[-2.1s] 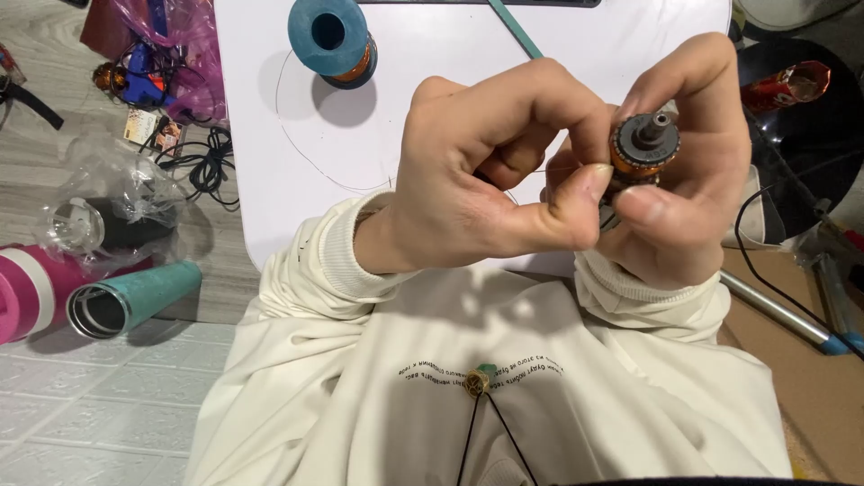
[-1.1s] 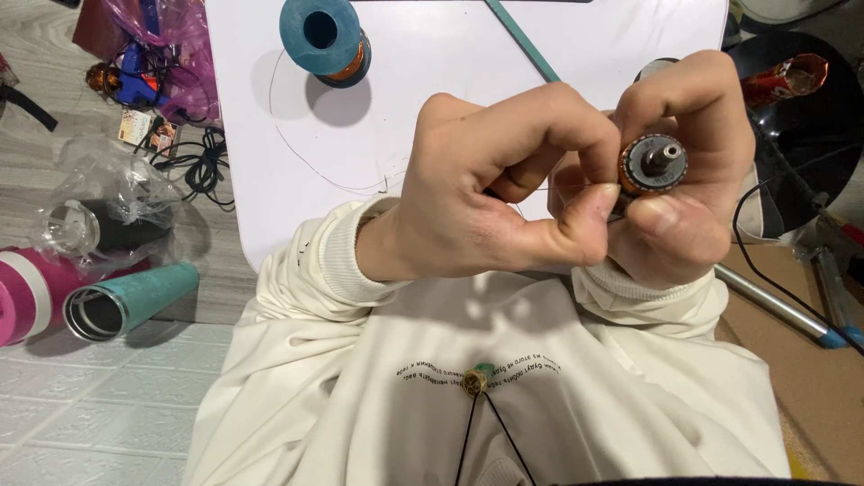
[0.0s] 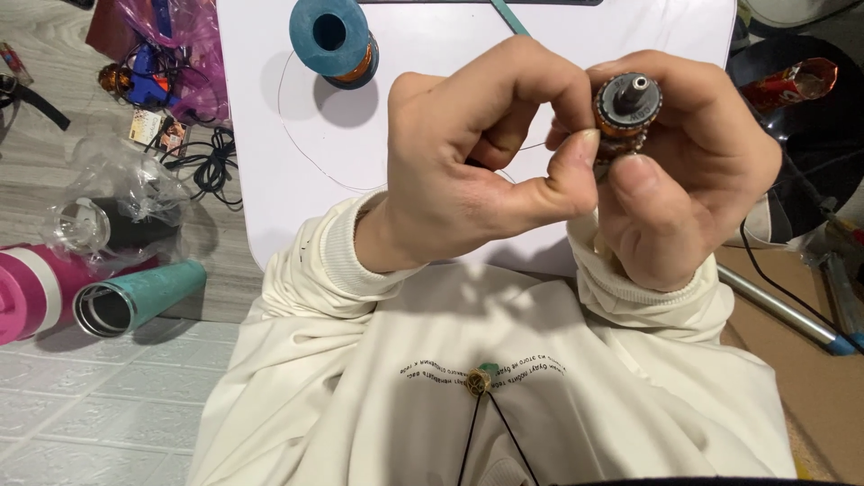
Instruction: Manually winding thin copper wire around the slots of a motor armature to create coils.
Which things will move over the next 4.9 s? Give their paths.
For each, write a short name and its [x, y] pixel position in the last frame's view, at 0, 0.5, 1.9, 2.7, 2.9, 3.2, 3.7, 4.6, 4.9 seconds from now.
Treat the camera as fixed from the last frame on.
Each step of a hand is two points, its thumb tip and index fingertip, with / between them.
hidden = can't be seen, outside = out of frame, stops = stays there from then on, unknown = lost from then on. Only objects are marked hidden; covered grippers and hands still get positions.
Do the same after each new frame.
motor armature with copper windings: [625, 117] [634, 138] [641, 143] [643, 154] [645, 157] [649, 164] [643, 143] [650, 151] [636, 139]
thin copper wire strand: [540, 144] [545, 162] [547, 159] [547, 162] [546, 165] [550, 163] [548, 159] [556, 169] [539, 153]
left hand: [588, 153]/[572, 130] [595, 177]/[579, 152] [592, 174]/[581, 148] [591, 180]/[579, 155] [591, 185]/[584, 159] [589, 185]/[587, 158] [594, 177]/[585, 150] [600, 184]/[593, 159] [586, 168]/[572, 146]
right hand: [624, 167]/[624, 73] [638, 180]/[622, 106] [635, 167]/[696, 91] [633, 185]/[686, 119] [637, 196]/[678, 121] [640, 197]/[681, 126] [664, 175]/[658, 112] [641, 176]/[660, 119] [603, 177]/[643, 105]

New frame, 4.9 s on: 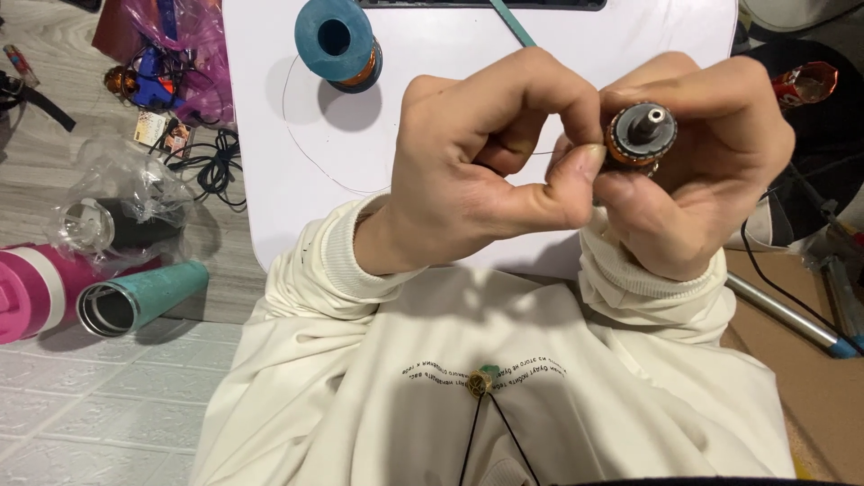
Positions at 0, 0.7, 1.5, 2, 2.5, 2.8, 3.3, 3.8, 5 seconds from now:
motor armature with copper windings: [639, 139] [637, 132] [650, 138] [646, 150] [643, 136] [646, 141] [652, 153] [658, 160] [645, 141]
thin copper wire strand: [543, 153] [548, 156] [557, 163] [551, 161] [545, 156] [550, 163] [560, 175] [570, 181] [555, 167]
left hand: [589, 168]/[576, 146] [595, 170]/[584, 148] [607, 172]/[597, 151] [595, 175]/[586, 153] [593, 169]/[575, 149] [600, 176]/[584, 156] [607, 188]/[596, 169] [611, 195]/[599, 176] [607, 176]/[587, 158]
right hand: [606, 178]/[646, 105] [651, 170]/[616, 99] [641, 172]/[627, 114] [612, 191]/[682, 100] [632, 172]/[646, 99] [663, 175]/[647, 107] [650, 185]/[666, 121] [640, 188]/[660, 128] [645, 178]/[638, 108]

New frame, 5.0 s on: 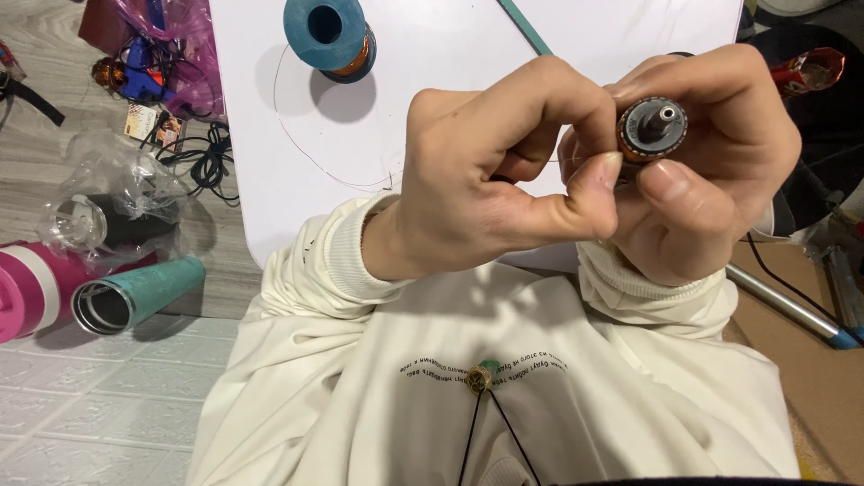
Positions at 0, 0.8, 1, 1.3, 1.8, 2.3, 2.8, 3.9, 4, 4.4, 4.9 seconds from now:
motor armature with copper windings: [651, 134] [652, 151] [656, 152] [660, 159] [665, 160] [653, 149] [655, 149] [664, 162] [664, 162] [660, 160] [644, 134]
thin copper wire strand: [556, 161] [559, 170] [560, 168] [560, 170] [563, 175] [549, 155] [554, 162] [574, 179] [574, 180] [568, 174] [546, 151]
left hand: [611, 170]/[590, 152] [611, 179]/[592, 162] [609, 178]/[591, 159] [609, 178]/[592, 161] [610, 176]/[598, 162] [596, 164]/[582, 144] [611, 173]/[591, 155] [618, 190]/[599, 175] [619, 186]/[599, 175] [616, 187]/[596, 171] [594, 164]/[575, 144]
right hand: [650, 172]/[643, 99] [657, 185]/[644, 115] [649, 185]/[650, 116] [650, 191]/[659, 122] [632, 186]/[651, 131] [625, 185]/[690, 103] [672, 178]/[677, 104] [655, 195]/[684, 132] [654, 194]/[680, 133] [651, 193]/[679, 126] [633, 174]/[636, 88]

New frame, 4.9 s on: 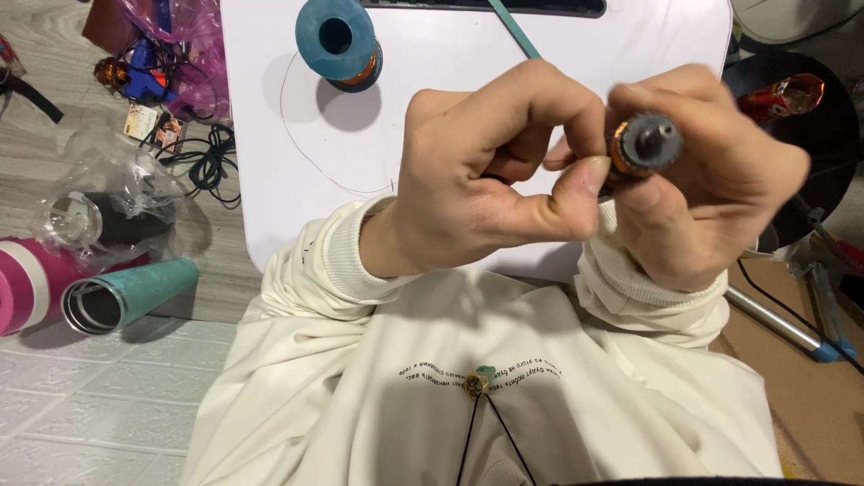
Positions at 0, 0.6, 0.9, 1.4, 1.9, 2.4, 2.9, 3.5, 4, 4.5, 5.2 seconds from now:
motor armature with copper windings: [641, 149] [618, 124] [616, 143] [618, 151] [619, 158] [616, 142] [601, 110] [613, 128] [621, 137] [623, 148] [606, 128]
thin copper wire strand: [551, 162] [551, 138] [550, 143] [553, 148] [554, 158] [546, 141] [536, 121] [551, 147] [557, 155] [556, 163] [538, 147]
left hand: [595, 176]/[579, 156] [585, 155]/[579, 135] [585, 156]/[580, 137] [582, 172]/[578, 144] [581, 176]/[578, 154] [574, 158]/[575, 136] [564, 135]/[561, 112] [583, 164]/[583, 136] [590, 173]/[589, 145] [587, 182]/[588, 156] [567, 164]/[564, 140]
right hand: [631, 186]/[634, 106] [612, 169]/[612, 60] [637, 175]/[616, 93] [644, 171]/[620, 125] [629, 182]/[626, 136] [605, 172]/[615, 95] [590, 151]/[581, 59] [638, 162]/[591, 111] [620, 170]/[590, 119] [618, 188]/[593, 145] [591, 166]/[615, 94]

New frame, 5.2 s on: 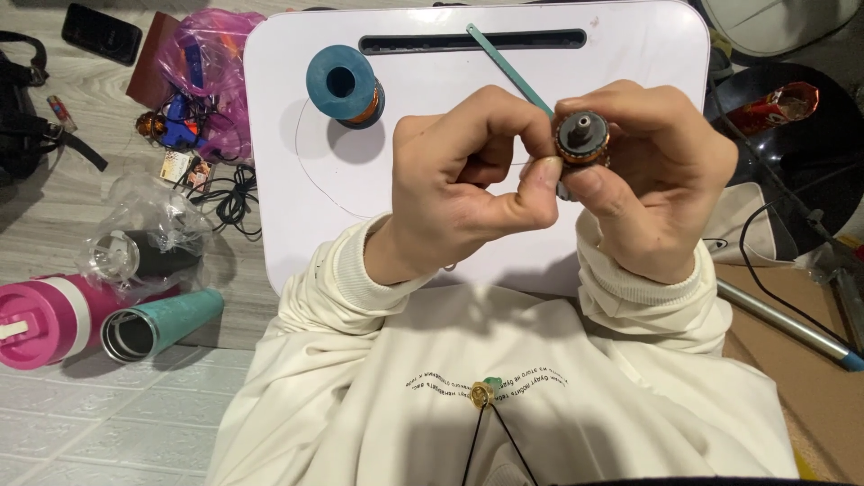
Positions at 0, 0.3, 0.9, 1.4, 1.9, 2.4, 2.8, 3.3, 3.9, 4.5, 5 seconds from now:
motor armature with copper windings: [581, 143] [586, 144] [599, 164] [598, 167] [604, 168] [597, 161] [588, 152] [595, 155] [605, 171] [614, 185] [614, 190]
thin copper wire strand: [518, 163] [524, 164] [534, 174] [534, 176] [536, 179] [529, 173] [520, 171] [526, 171] [534, 180] stops
left hand: [547, 177]/[538, 155] [552, 176]/[544, 155] [562, 187]/[554, 164] [559, 190]/[555, 166] [565, 194]/[557, 167] [559, 185]/[550, 161] [553, 180]/[547, 158] [560, 184]/[549, 164] [568, 194]/[558, 174] [576, 201]/[560, 181] [571, 201]/[556, 181]
right hand: [570, 177]/[585, 112] [592, 176]/[578, 114] [621, 188]/[592, 138] [627, 184]/[596, 141] [602, 196]/[596, 143] [580, 201]/[615, 109] [582, 183]/[624, 122] [604, 188]/[615, 120] [626, 192]/[620, 137] [617, 203]/[620, 158] [600, 218]/[637, 139]

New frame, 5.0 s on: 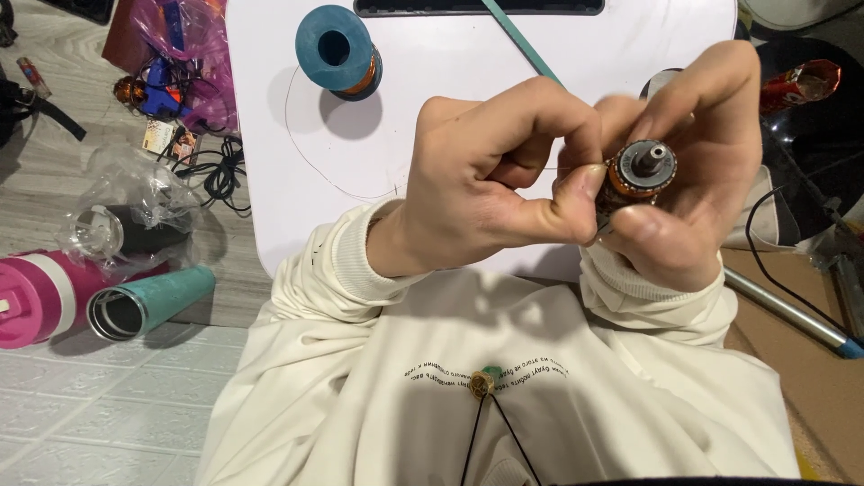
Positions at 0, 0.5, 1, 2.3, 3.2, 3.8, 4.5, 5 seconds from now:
motor armature with copper windings: [637, 175] [621, 141] [629, 150] [615, 136] [616, 151] [630, 158] [632, 153] [623, 151]
thin copper wire strand: [551, 169] [535, 149] [549, 166] [541, 159] [545, 159] [554, 171] [554, 167] [544, 161]
left hand: [589, 187]/[576, 164] [576, 164]/[562, 138] [592, 181]/[581, 158] [575, 173]/[567, 151] [578, 172]/[573, 146] [591, 180]/[580, 162] [591, 177]/[582, 157] [583, 174]/[570, 150]
right hand: [620, 206]/[667, 118] [621, 174]/[657, 114] [648, 176]/[649, 123] [587, 181]/[603, 101] [640, 184]/[607, 124] [644, 185]/[606, 144] [633, 186]/[606, 143] [603, 185]/[649, 124]

